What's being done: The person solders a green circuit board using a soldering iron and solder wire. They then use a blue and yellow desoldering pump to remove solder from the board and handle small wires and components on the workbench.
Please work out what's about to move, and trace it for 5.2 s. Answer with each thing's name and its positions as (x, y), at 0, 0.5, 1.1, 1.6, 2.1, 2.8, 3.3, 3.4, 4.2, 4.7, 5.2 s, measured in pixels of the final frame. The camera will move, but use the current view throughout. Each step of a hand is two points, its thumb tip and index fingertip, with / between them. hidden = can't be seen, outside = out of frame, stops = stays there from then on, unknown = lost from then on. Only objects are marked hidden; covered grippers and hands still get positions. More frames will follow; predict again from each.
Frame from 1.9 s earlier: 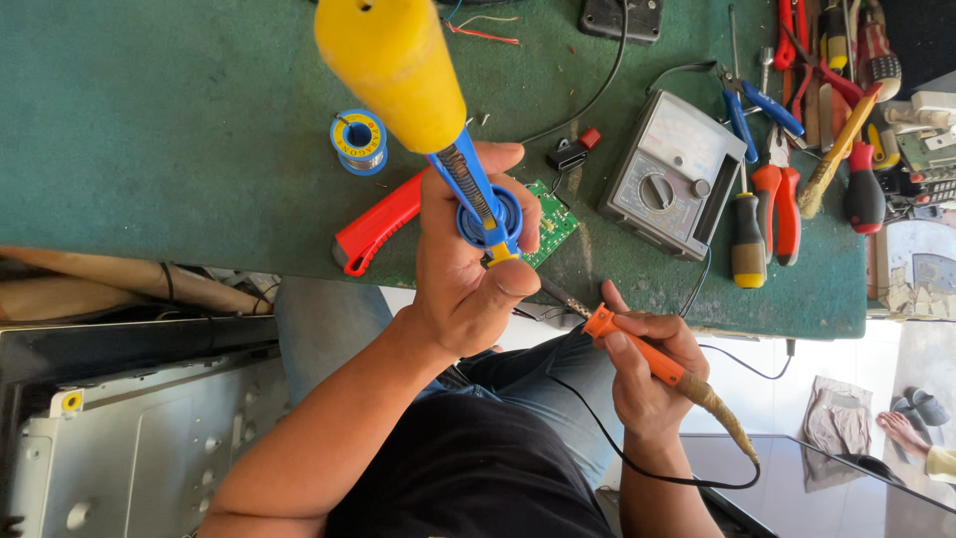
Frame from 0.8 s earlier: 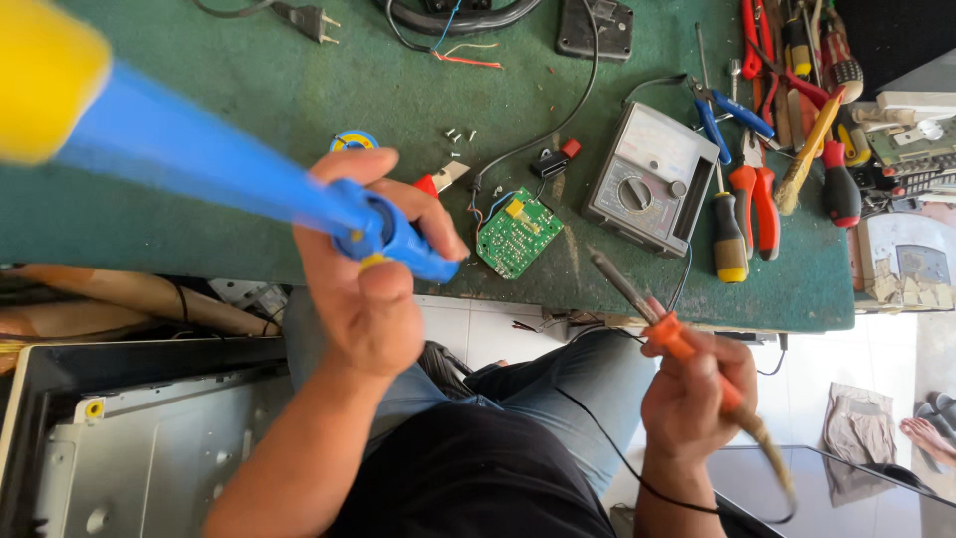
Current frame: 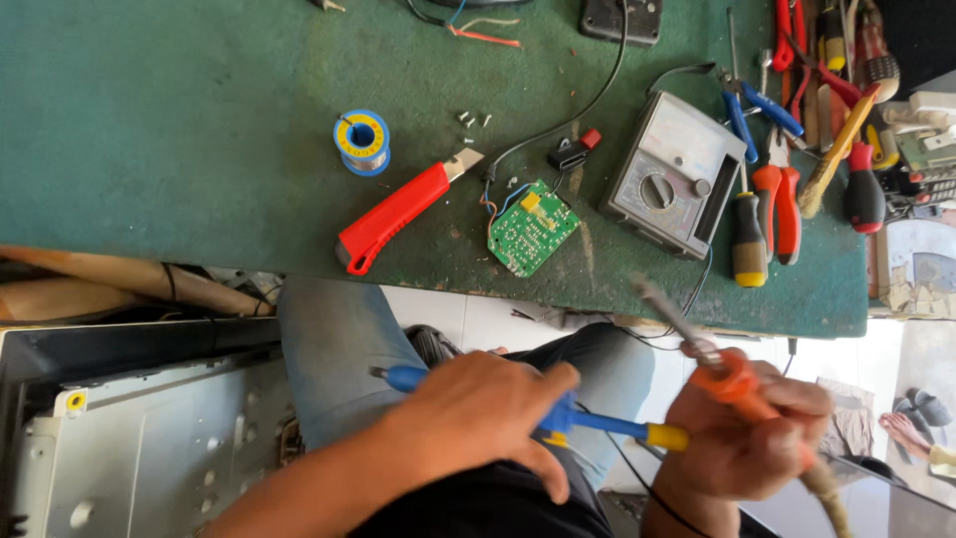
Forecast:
blue and yellow desoldering pump: (550, 412) (437, 226) (497, 187) (495, 187) (497, 186) (397, 225) (450, 229) (454, 230) (382, 255) (563, 430) (504, 308)
orange soldering iron: (735, 389) (654, 346) (647, 341) (637, 332) (638, 332) (638, 330) (638, 328) (639, 328) (733, 366) (718, 423) (769, 365)
left hand: (566, 501)/(543, 390) (484, 265)/(446, 221) (500, 237)/(479, 181) (498, 236)/(477, 178) (498, 235)/(478, 178) (446, 280)/(430, 176) (468, 308)/(480, 185) (474, 309)/(484, 184) (421, 331)/(413, 192) (580, 523)/(559, 401) (514, 357)/(491, 306)
right hand: (792, 430)/(763, 400) (650, 338)/(653, 337) (635, 333)/(642, 328) (622, 326)/(629, 322) (623, 323)/(630, 319) (630, 315)/(631, 320) (630, 311)/(629, 319) (629, 311)/(628, 318) (738, 361)/(728, 351) (778, 481)/(744, 427) (775, 369)/(780, 369)

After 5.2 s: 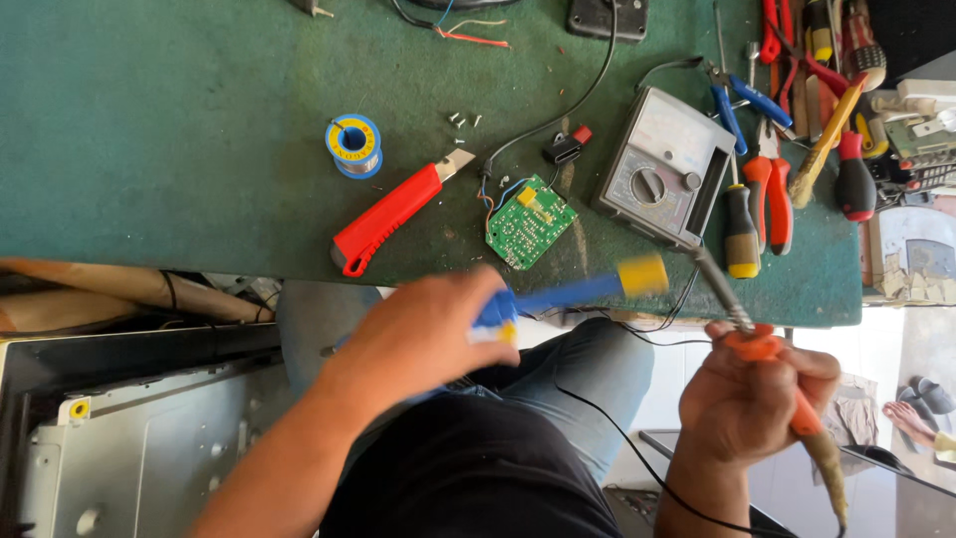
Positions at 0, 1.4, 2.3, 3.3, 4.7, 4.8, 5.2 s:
blue and yellow desoldering pump: (500, 308) (489, 211) (408, 193) (455, 232) (456, 286) (417, 280) (514, 384)
orange soldering iron: (762, 356) (628, 348) (630, 350) (629, 347) (671, 361) (704, 377) (788, 384)
left hand: (512, 356)/(488, 306) (498, 250)/(474, 211) (430, 230)/(448, 173) (486, 302)/(483, 186) (502, 330)/(485, 225) (461, 339)/(436, 224) (541, 449)/(521, 364)
right hand: (769, 360)/(774, 359) (622, 338)/(626, 341) (623, 340)/(628, 343) (621, 335)/(623, 336) (672, 351)/(673, 355) (716, 383)/(716, 379) (845, 428)/(804, 398)

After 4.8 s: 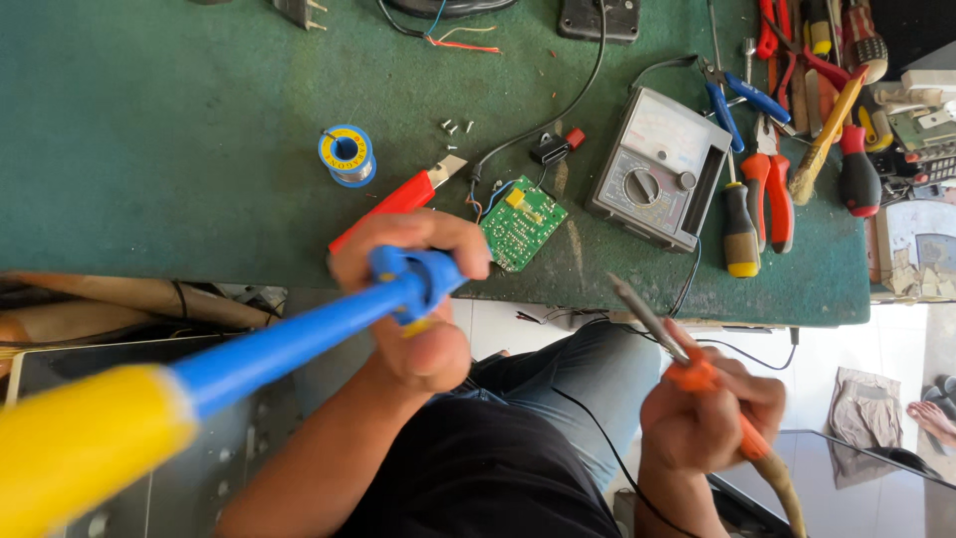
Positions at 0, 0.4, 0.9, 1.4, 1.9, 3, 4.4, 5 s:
blue and yellow desoldering pump: (396, 291) (506, 391) (569, 419) (243, 109) (264, 118) stops
orange soldering iron: (702, 381) (788, 388) (690, 380) (700, 428) (678, 393) (620, 344) stops
left hand: (438, 350)/(416, 235) (533, 456)/(515, 370) (577, 515)/(552, 398) (250, 145)/(215, 76) (526, 281)/(484, 184) (507, 245)/(496, 205) stops
right hand: (714, 387)/(715, 383) (848, 432)/(805, 401) (748, 418)/(720, 388) (721, 432)/(710, 424) (703, 406)/(688, 393) (617, 347)/(625, 340) stops

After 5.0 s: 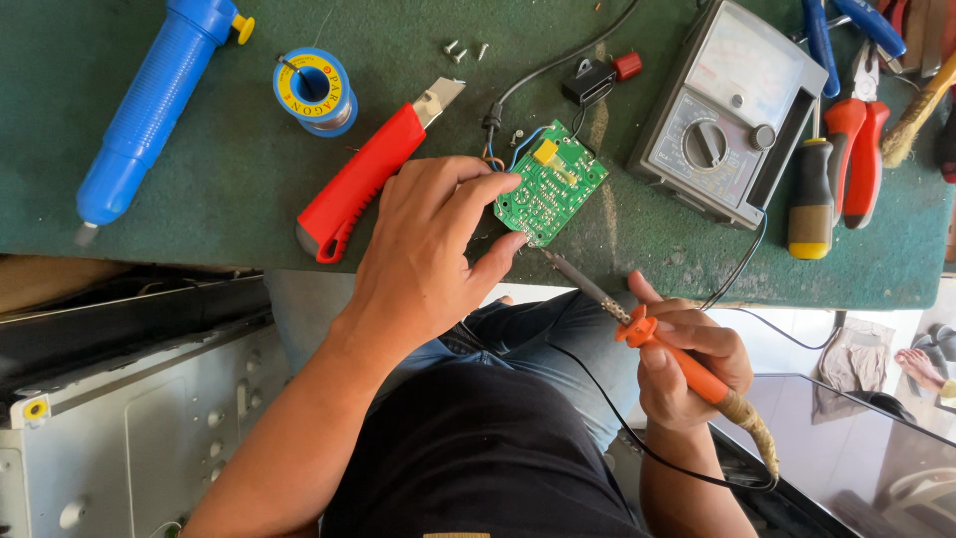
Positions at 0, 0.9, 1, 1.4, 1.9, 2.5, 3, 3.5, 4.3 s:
orange soldering iron: (659, 344) (652, 343) (652, 343) (657, 344) (686, 351) (692, 246) (621, 216) (604, 222) (597, 226)
green circuit board: (551, 184) (551, 184) (551, 184) (551, 184) (548, 184) (550, 166) (533, 177) stops
left hand: (521, 231)/(514, 179) (522, 231)/(512, 181) (522, 233)/(512, 179) (525, 234)/(510, 176) (511, 243)/(520, 192) (508, 210)/(512, 191) (504, 219)/(488, 178) (531, 226)/(511, 224) (538, 227)/(515, 227)
right hand: (657, 345)/(666, 338) (649, 345)/(657, 336) (649, 345)/(657, 336) (653, 346)/(662, 339) (697, 359)/(701, 351) (616, 261)/(675, 246) (560, 221)/(601, 205) (558, 216)/(578, 211) (565, 221)/(571, 221)

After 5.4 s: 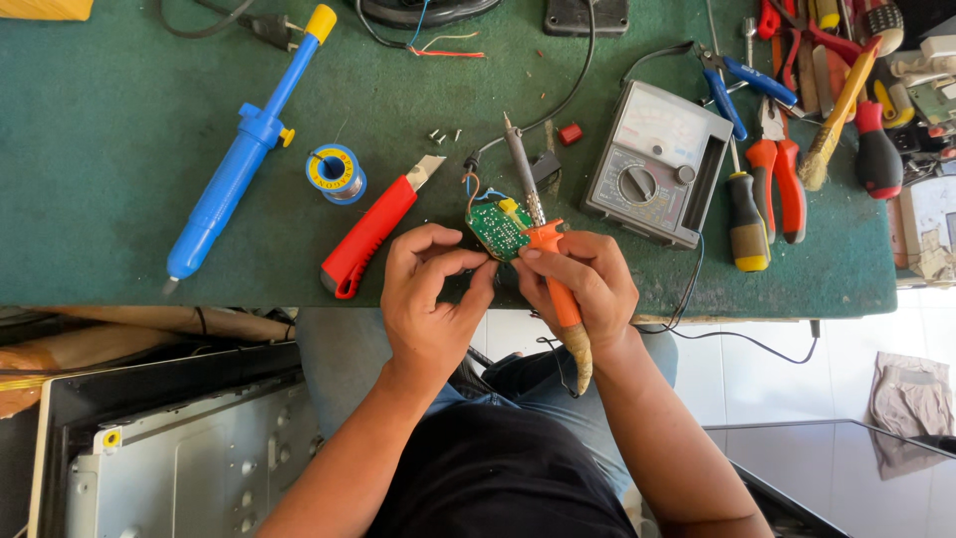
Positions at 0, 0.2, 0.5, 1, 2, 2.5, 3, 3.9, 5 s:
orange soldering iron: (548, 257) (548, 256) (546, 255) (550, 256) (621, 374) (607, 371) (601, 360) (600, 356) (601, 365)
green circuit board: (500, 229) (500, 228) (498, 228) (497, 231) (513, 253) (520, 253) stops
left hand: (490, 253)/(479, 255) (492, 255)/(479, 257) (490, 251)/(484, 256) (483, 252)/(485, 261) (471, 272)/(461, 274) (486, 277)/(475, 286) (482, 280)/(475, 286) (481, 282)/(475, 287) (431, 254)/(428, 252)
right hand: (525, 251)/(529, 248) (524, 254)/(529, 250) (523, 255)/(527, 249) (523, 256)/(524, 255) (640, 432)/(639, 393) (630, 398)/(646, 391) (628, 386)/(643, 387) stops

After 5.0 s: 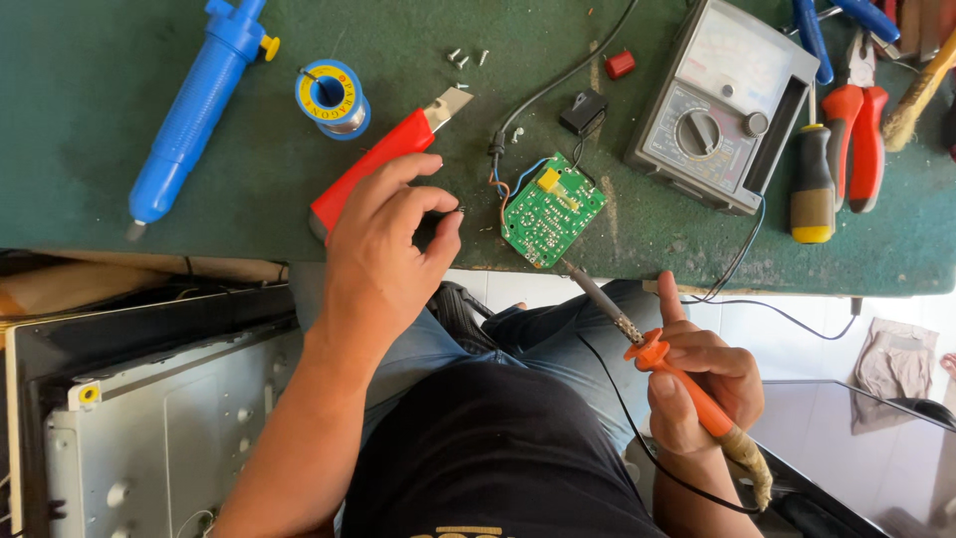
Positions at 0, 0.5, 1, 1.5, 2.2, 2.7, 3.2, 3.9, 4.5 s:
orange soldering iron: (663, 366) (806, 358) outside outside outside stops
green circuit board: (551, 211) (551, 211) (551, 211) (551, 211) (553, 219) (601, 104) (609, 102) (611, 127) (560, 224)
left hand: (448, 209)/(446, 207) (462, 192)/(456, 195) (481, 184)/(480, 176) (462, 184)/(465, 176) (486, 186)/(489, 184) (455, 195)/(461, 192) (466, 200)/(470, 194) (459, 195)/(465, 193) (446, 194)/(461, 192)
right hand: (668, 375)/(680, 372) (834, 391)/(835, 371) outside outside (618, 213)/(610, 212) (645, 163)/(636, 164) (649, 157)/(644, 161) (653, 166)/(650, 166) (701, 327)/(702, 325)

